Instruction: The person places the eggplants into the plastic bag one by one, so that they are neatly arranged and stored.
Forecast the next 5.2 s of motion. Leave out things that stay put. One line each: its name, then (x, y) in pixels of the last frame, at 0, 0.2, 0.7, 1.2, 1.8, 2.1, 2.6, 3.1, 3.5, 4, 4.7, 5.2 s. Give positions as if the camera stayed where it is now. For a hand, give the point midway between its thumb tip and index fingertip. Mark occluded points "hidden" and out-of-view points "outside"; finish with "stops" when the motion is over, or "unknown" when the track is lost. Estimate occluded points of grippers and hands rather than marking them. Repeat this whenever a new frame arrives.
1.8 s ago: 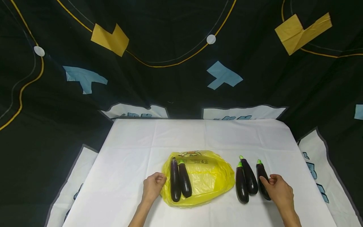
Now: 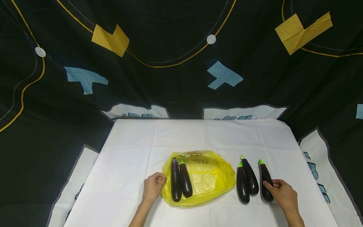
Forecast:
dark purple eggplant with green stem: (266, 181) (265, 180) (262, 177) (256, 174) (240, 172) (231, 173) (215, 177) (206, 178) (201, 180) (197, 181) (193, 178) (193, 178)
right hand: (263, 181) (263, 180) (260, 177) (254, 174) (238, 171) (228, 171) (211, 176) (202, 177) (197, 178) (192, 179) (190, 176) (191, 177)

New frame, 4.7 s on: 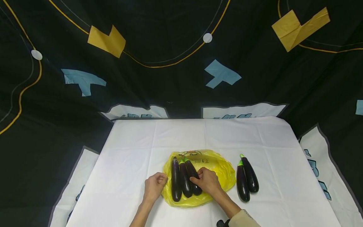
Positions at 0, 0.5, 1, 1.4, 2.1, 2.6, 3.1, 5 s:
right hand: (190, 176) (190, 177) (190, 178) (190, 179) (191, 179) (192, 177) (192, 177) (250, 172)

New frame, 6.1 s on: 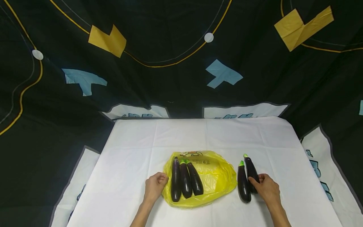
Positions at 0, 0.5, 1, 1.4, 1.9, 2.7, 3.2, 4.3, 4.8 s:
dark purple eggplant with green stem: (252, 173) (253, 174) (254, 174) (256, 174) (255, 172) (251, 170) (243, 168) (210, 177) (205, 177)
right hand: (250, 177) (250, 177) (252, 177) (254, 177) (252, 176) (248, 173) (239, 170) (208, 179) (202, 180)

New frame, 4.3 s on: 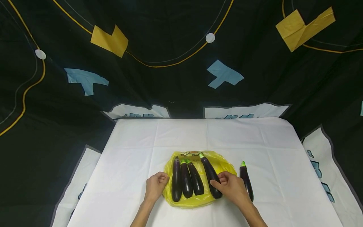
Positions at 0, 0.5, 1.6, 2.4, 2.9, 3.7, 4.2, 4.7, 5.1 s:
dark purple eggplant with green stem: (211, 177) (206, 177) stops
right hand: (209, 179) (203, 180) (201, 177) (200, 178) (201, 178) (201, 178) (202, 177) (202, 176) (204, 175)

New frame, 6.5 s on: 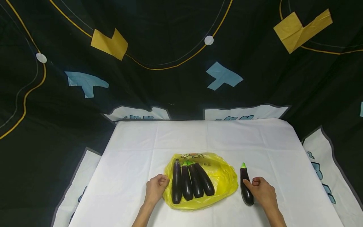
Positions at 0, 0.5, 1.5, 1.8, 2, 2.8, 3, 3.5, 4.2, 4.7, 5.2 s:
dark purple eggplant with green stem: (246, 185) (245, 185) (247, 183) (248, 180) (247, 179) (230, 178) (220, 181) (212, 183) (214, 174) (214, 175) (215, 178)
right hand: (244, 180) (241, 182) (243, 180) (243, 177) (243, 176) (225, 174) (215, 178) (206, 179) (208, 171) (208, 173) (209, 177)

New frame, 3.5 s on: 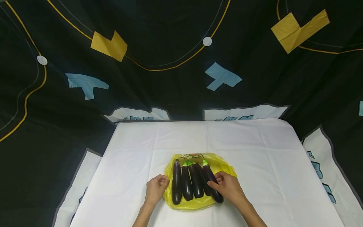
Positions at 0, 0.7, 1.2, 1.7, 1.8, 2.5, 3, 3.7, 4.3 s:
dark purple eggplant with green stem: (212, 183) (214, 174) (214, 175) (214, 178) (214, 179) (214, 179) (214, 179) (214, 179) hidden
right hand: (206, 179) (208, 171) (207, 173) (208, 177) stops

